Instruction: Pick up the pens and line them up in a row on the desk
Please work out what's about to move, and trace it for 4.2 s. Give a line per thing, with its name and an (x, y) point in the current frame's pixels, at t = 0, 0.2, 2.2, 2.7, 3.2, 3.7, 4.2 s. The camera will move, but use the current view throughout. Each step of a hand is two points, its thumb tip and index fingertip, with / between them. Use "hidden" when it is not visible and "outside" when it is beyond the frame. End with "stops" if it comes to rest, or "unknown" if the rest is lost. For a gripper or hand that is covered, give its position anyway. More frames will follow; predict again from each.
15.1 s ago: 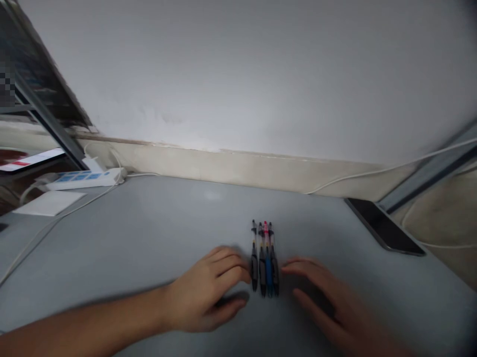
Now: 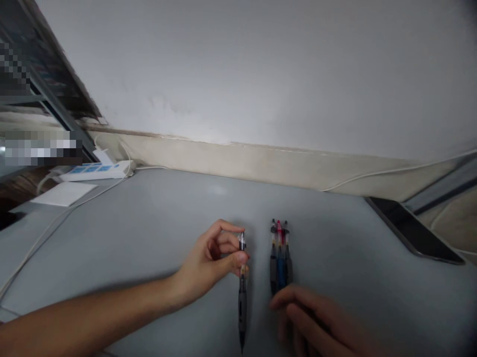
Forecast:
black gel pen: (242, 291) (242, 289) (242, 280) (243, 283) (245, 277) (259, 250) (268, 255)
black gel pen: (274, 258) (274, 258) (274, 258) (274, 258) (274, 258) (274, 258) (286, 269)
left hand: (248, 255)/(242, 235) (248, 252)/(242, 234) (248, 246)/(240, 227) (248, 247)/(239, 230) (252, 243)/(241, 223) (267, 230)/(262, 214) (262, 266)/(254, 244)

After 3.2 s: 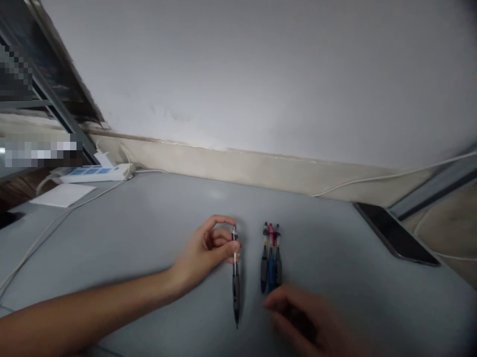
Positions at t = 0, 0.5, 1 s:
black gel pen: (236, 275) (251, 251) (259, 256)
black gel pen: (265, 258) (265, 258) (272, 266)
left hand: (244, 243)/(234, 225) (259, 232)/(255, 216) (252, 265)/(246, 245)

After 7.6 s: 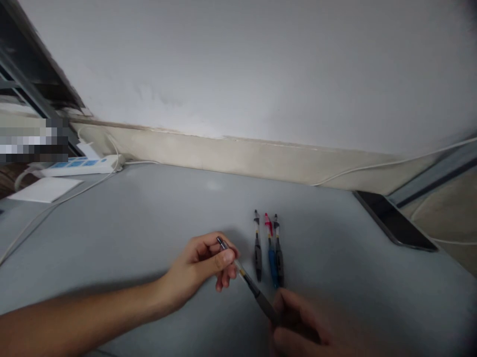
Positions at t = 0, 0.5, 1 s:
black gel pen: (250, 283) (252, 286) (233, 281)
left hand: (240, 250)/(234, 259) (239, 254)/(239, 262) (241, 257)/(243, 232)

